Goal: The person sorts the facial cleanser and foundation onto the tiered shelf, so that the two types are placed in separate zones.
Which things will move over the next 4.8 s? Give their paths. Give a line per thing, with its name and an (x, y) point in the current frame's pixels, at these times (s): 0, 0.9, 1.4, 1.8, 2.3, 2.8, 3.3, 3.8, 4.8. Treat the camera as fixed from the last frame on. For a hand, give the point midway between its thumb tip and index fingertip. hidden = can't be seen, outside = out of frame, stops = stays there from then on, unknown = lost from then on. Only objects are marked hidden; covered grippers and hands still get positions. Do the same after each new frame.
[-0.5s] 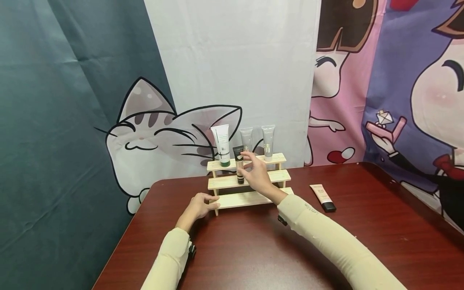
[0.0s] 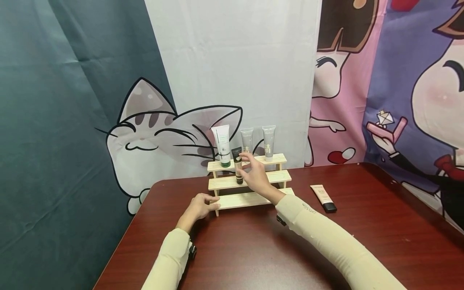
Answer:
right hand: (237, 163) (238, 165) (237, 165) (238, 166) (243, 168) (249, 170) (255, 173) (267, 175) (291, 179)

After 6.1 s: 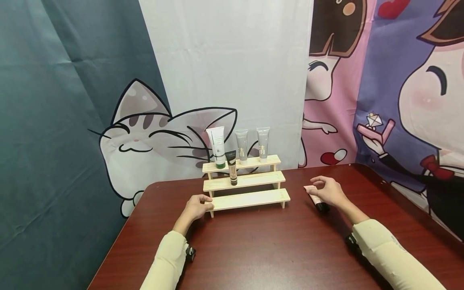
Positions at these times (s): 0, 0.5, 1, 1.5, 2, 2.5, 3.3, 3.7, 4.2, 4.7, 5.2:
peach BB cream tube with black cap: (317, 199) (317, 199) (317, 198) (315, 198) (314, 198) (313, 197) (300, 183) (291, 178) (279, 171) (272, 170) (266, 167)
right hand: (310, 187) (314, 193) (315, 197) (313, 198) (311, 197) (309, 197) (297, 182) (290, 177) (277, 171) (270, 168) (266, 165)

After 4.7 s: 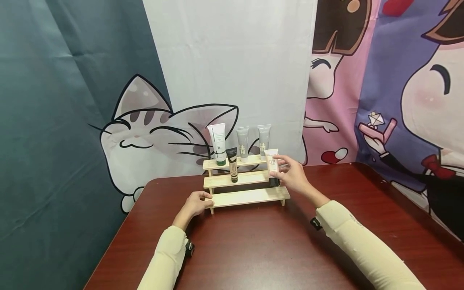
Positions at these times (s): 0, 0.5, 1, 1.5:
peach BB cream tube with black cap: (273, 168) (267, 164) (261, 163) (261, 163)
right hand: (271, 166) (267, 163) (263, 159) (263, 162)

